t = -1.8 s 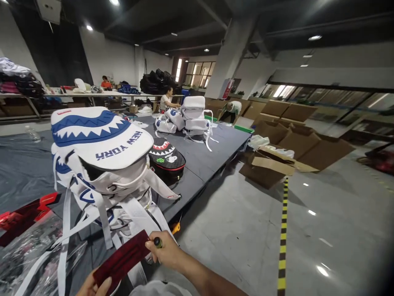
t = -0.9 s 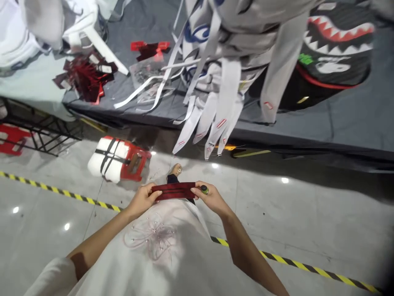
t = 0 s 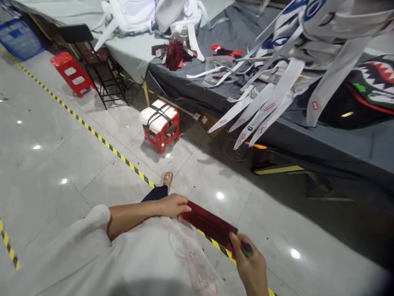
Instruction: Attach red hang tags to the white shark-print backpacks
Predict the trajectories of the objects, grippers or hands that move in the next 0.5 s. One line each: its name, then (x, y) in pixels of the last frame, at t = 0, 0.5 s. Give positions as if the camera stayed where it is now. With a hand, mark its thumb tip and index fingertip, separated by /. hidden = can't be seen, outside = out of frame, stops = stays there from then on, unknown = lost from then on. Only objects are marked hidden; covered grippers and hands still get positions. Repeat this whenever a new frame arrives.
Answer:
long shiny red hang tag: (208, 223) outside
left hand: (193, 213)/(187, 216) (181, 292)/(173, 286)

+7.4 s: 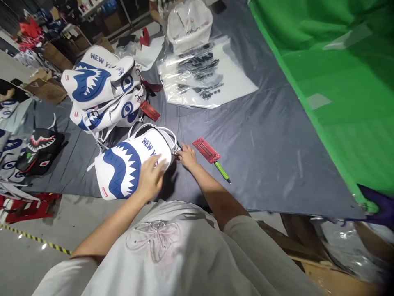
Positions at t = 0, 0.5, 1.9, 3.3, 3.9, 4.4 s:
white shark-print backpack: (133, 167) (132, 158) stops
small red tag with white label: (181, 161) (190, 153) (185, 160) stops
left hand: (162, 170)/(164, 159) (181, 155)/(182, 155) stops

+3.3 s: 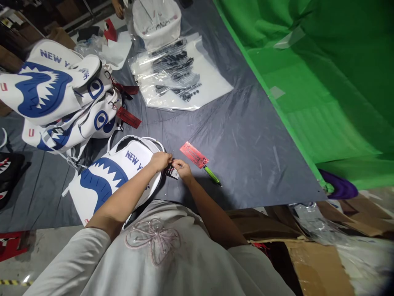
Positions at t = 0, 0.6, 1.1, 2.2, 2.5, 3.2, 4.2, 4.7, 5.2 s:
long shiny red hang tag: (194, 155) (194, 155) (194, 155) (194, 155) (194, 155) (194, 155) (194, 155) (195, 155) (179, 157)
small red tag with white label: (173, 172) (173, 173) (173, 172) (172, 173) (172, 173) (169, 174) (191, 184) (204, 189) (211, 192)
left hand: (168, 161)/(169, 163) (169, 161)/(169, 163) (169, 162)/(169, 163) (169, 162)/(169, 162) (169, 162)/(168, 162) (168, 161)/(168, 161) (170, 161)/(170, 157) (195, 164)/(201, 153) (187, 164)/(190, 160)

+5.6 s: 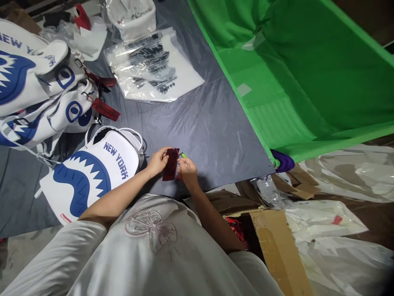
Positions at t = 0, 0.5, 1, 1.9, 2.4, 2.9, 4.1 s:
long shiny red hang tag: (171, 164) (165, 158) (159, 164) (159, 176) hidden hidden (143, 193)
small red tag with white label: (179, 173) (173, 176) (166, 175) (168, 182) hidden hidden (142, 189)
left hand: (167, 156)/(172, 149) (161, 162)/(167, 155) (159, 162)/(162, 163) (150, 164)/(154, 164) unknown
right hand: (178, 160)/(177, 161) (170, 164)/(169, 165) (163, 165)/(163, 168) (150, 155)/(146, 155) (141, 176)/(138, 175) (140, 169)/(137, 169) (130, 166)/(130, 168)

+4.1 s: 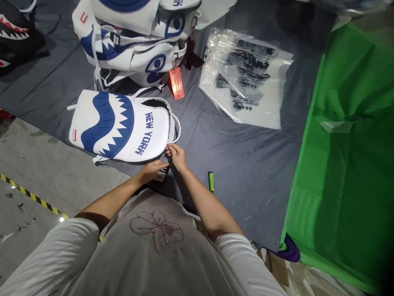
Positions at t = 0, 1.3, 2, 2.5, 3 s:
small red tag with white label: (161, 172) (165, 164) stops
left hand: (162, 167)/(168, 166) (163, 159)/(166, 157) (165, 159)/(167, 159) (165, 160)/(165, 161) (169, 159)/(166, 160)
right hand: (168, 146)/(166, 147) (168, 156)/(168, 158) (169, 157)/(169, 155) stops

